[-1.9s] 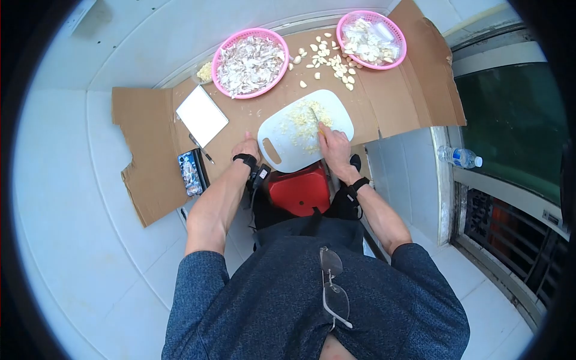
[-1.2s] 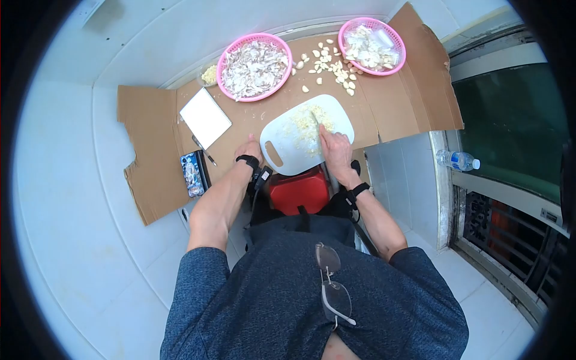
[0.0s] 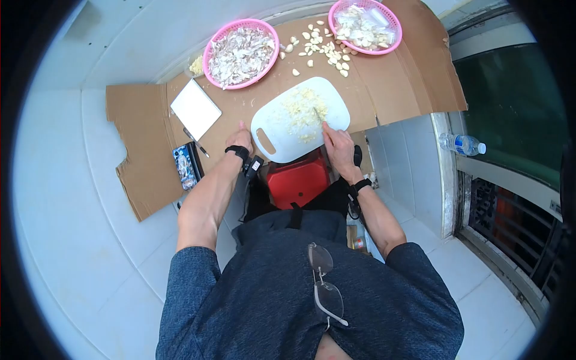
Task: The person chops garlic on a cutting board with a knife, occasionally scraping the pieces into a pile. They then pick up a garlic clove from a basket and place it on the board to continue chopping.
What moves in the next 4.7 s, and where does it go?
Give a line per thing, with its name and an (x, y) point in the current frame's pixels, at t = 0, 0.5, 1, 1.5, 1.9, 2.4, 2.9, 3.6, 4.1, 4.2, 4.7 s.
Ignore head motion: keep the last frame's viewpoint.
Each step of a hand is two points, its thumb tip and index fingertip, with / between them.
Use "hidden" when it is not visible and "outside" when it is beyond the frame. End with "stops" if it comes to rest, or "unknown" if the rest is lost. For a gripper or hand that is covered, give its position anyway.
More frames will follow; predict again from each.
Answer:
small kitchen knife: (321, 120) (321, 121) (327, 116) (317, 115) (308, 119) (321, 113) (309, 114) (303, 118) (293, 117) (291, 117) (285, 122)
right hand: (324, 134)/(324, 123) (324, 135)/(324, 125) (328, 131)/(329, 119) (320, 131)/(321, 120) (313, 135)/(312, 123) (324, 129)/(324, 118) (312, 130)/(311, 120) (306, 132)/(305, 123) (298, 133)/(296, 122) (296, 133)/(294, 122) (291, 137)/(289, 126)

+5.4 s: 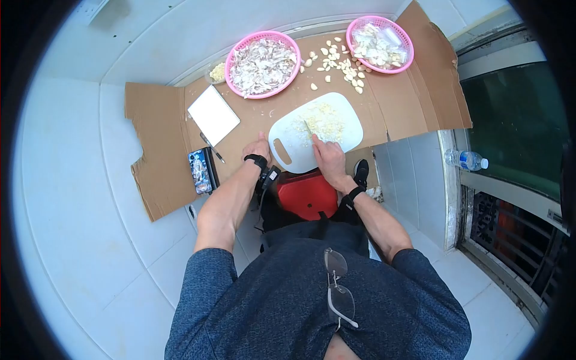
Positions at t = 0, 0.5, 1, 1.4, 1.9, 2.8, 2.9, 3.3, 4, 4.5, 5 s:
small kitchen knife: (311, 132) (319, 128) (322, 128) (325, 127) (322, 128) (324, 126) (325, 126) (333, 121) (327, 123) (318, 127) (320, 126)
right hand: (314, 148)/(314, 136) (321, 144)/(322, 133) (325, 144)/(326, 133) (328, 143)/(328, 132) (324, 142)/(325, 133) (326, 140)/(327, 130) (326, 141)/(327, 131) (334, 135)/(335, 124) (329, 138)/(330, 128) (323, 141)/(322, 131) (324, 141)/(323, 130)

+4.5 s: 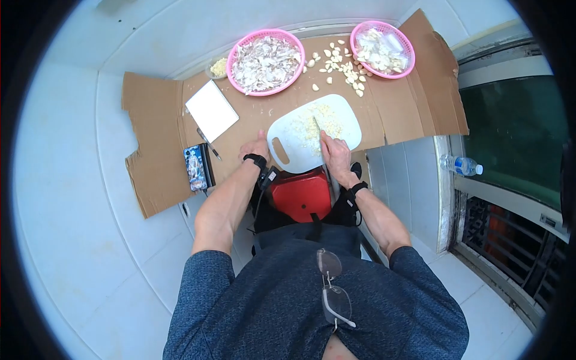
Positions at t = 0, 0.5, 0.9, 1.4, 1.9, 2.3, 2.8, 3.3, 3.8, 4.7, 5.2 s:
small kitchen knife: (319, 128) (320, 126) (321, 128) (315, 134) (319, 132) (312, 135) (317, 133) (311, 133) (309, 137) (310, 133) (317, 131)
right hand: (322, 142)/(322, 132) (324, 142)/(323, 131) (324, 143)/(324, 132) (320, 147)/(320, 137) (324, 147)/(323, 137) (317, 149)/(317, 138) (321, 148)/(320, 136) (316, 149)/(314, 136) (314, 152)/(313, 140) (316, 147)/(314, 136) (321, 145)/(320, 134)

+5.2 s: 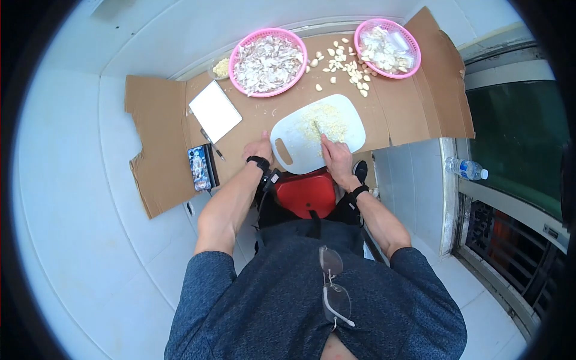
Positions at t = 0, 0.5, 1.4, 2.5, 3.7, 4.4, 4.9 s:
small kitchen knife: (320, 132) (328, 127) (335, 124) (331, 126) (328, 129) (329, 128) (323, 129)
right hand: (324, 146)/(323, 136) (331, 141)/(331, 131) (338, 138)/(339, 127) (333, 141)/(334, 131) (331, 143)/(332, 132) (333, 141)/(333, 131) (326, 143)/(326, 133)

